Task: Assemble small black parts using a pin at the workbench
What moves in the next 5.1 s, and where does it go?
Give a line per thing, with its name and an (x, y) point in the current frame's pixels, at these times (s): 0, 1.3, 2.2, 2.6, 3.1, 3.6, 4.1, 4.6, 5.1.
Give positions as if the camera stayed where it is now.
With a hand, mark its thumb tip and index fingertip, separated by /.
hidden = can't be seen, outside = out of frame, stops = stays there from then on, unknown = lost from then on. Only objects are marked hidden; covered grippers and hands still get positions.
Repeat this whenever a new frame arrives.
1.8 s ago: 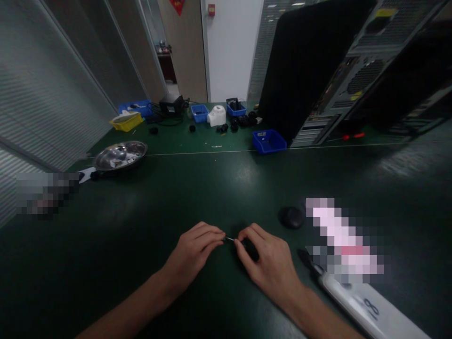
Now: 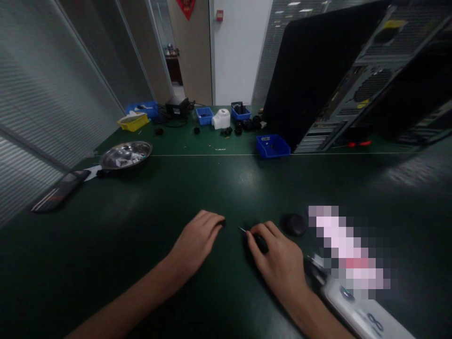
small black-handled screwdriver: (257, 240) (256, 241) (256, 241) (256, 241) (256, 242) (256, 241) (256, 242) (253, 245) (248, 249)
small black plastic housing: (221, 223) (128, 192) (128, 189) hidden hidden hidden hidden hidden hidden
small black plastic housing: hidden hidden hidden hidden hidden hidden (126, 193) (224, 243) (216, 244)
left hand: (219, 227)/(228, 219) (127, 192)/(130, 187) (126, 192)/(130, 186) (126, 190)/(128, 186) (129, 193)/(131, 185) (128, 194)/(131, 187) (127, 194)/(127, 189) (220, 241)/(225, 245) (222, 247)/(231, 240)
right hand: (251, 233)/(252, 237) (250, 234)/(250, 238) (250, 234)/(250, 239) (249, 235)/(250, 239) (249, 234)/(250, 239) (249, 234)/(250, 239) (249, 235)/(250, 239) (246, 239)/(247, 243) (241, 244)/(241, 246)

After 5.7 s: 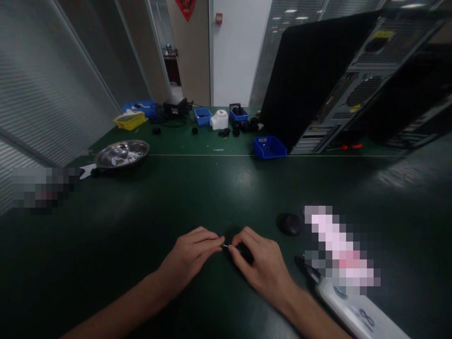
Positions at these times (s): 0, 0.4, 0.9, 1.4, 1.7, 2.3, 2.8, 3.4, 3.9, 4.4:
small black-handled screwdriver: (242, 250) (243, 248) (252, 241) stops
small black plastic housing: (220, 246) (224, 246) (226, 248) (219, 221) (189, 207) (198, 197) (140, 173) (131, 174) hidden hidden
tiny green circuit board: (228, 236) (232, 233) (237, 230) (237, 230) (237, 230) hidden hidden hidden hidden hidden
left hand: (218, 249)/(230, 243) (219, 250)/(233, 236) (224, 253)/(234, 247) (212, 224)/(224, 221) (183, 209)/(194, 207) (195, 198)/(204, 195) (147, 174)/(148, 170) (137, 174)/(138, 170) (138, 175)/(138, 171) (158, 174)/(159, 172)
right hand: (232, 247)/(233, 250) (235, 242)/(234, 245) (246, 234)/(247, 239) stops

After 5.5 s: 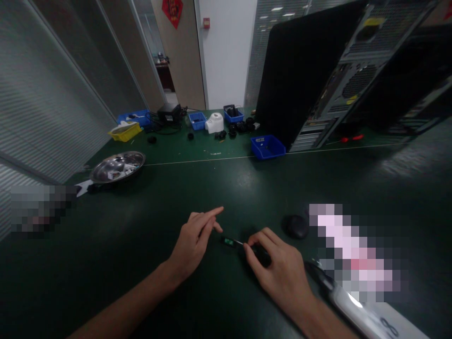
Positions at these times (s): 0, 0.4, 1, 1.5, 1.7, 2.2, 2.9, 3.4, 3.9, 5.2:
small black plastic housing: (227, 241) (221, 243) (229, 248) (231, 248) (232, 249) (236, 248) (133, 188) hidden hidden hidden
left hand: (211, 222)/(223, 208) (229, 244)/(237, 237) (230, 248)/(241, 244) (231, 250)/(246, 238) (231, 253)/(247, 237) (234, 251)/(247, 246) (137, 188)/(139, 183) (137, 190)/(141, 185) (136, 189)/(138, 186) (230, 247)/(235, 238)

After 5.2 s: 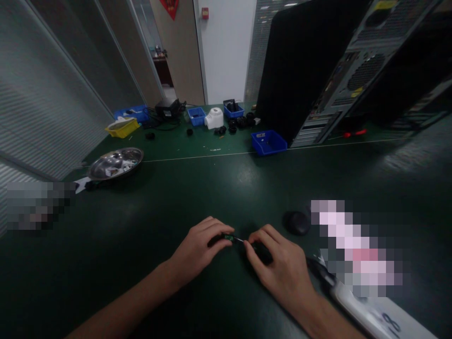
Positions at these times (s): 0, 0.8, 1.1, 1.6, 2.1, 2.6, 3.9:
small black plastic housing: (222, 238) (233, 248) (234, 247) (239, 249) (211, 223) (225, 230) (130, 185)
tiny green circuit board: (229, 237) hidden hidden hidden (239, 235) hidden hidden
left hand: (230, 244)/(236, 235) (233, 250)/(243, 244) (234, 250)/(249, 235) (240, 255)/(250, 249) (214, 227)/(221, 222) (223, 232)/(232, 227) (134, 186)/(135, 182)

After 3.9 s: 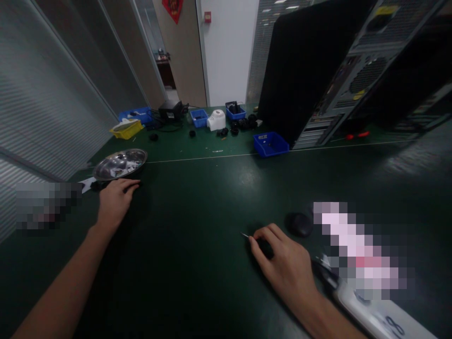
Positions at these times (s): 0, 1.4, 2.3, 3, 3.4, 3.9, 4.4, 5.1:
small black-handled screwdriver: (261, 244) (259, 246) (259, 245) (260, 246) (257, 251) (256, 253) (259, 248) (259, 246)
small black plastic housing: hidden hidden (135, 186) (225, 235) (228, 241) (235, 249) (235, 248) (240, 245)
left hand: (138, 187)/(139, 182) (137, 186)/(139, 183) (145, 184)/(144, 182) (227, 240)/(233, 233) (231, 244)/(239, 236) (235, 252)/(246, 246) (236, 251)/(252, 234) (237, 251)/(249, 244)
right hand: (254, 238)/(255, 243) (253, 239)/(254, 244) (252, 239)/(254, 244) (253, 240)/(254, 244) (249, 245)/(251, 249) (247, 248)/(247, 252) (252, 241)/(251, 246) (255, 240)/(255, 243)

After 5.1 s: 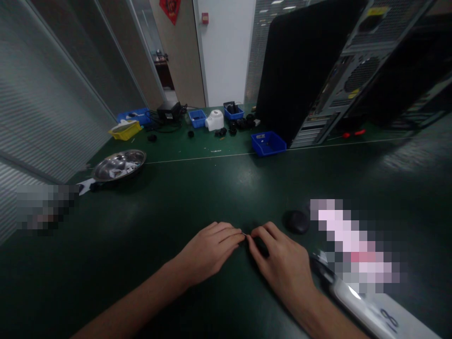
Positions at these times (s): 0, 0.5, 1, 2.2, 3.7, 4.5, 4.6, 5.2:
small black plastic housing: (239, 243) (154, 187) (130, 186) hidden hidden hidden hidden hidden
small black plastic housing: hidden hidden hidden (126, 188) (234, 244) (234, 242) (235, 243) (147, 187)
left hand: (235, 249)/(248, 241) (160, 188)/(161, 182) (135, 186)/(137, 182) (135, 187)/(133, 187) (232, 246)/(242, 247) (234, 245)/(245, 236) (238, 247)/(249, 239) (151, 186)/(154, 183)
right hand: (253, 237)/(253, 241) (252, 238)/(253, 242) (251, 238)/(252, 242) (251, 239)/(252, 242) (247, 244)/(246, 247) (255, 235)/(256, 240) stops

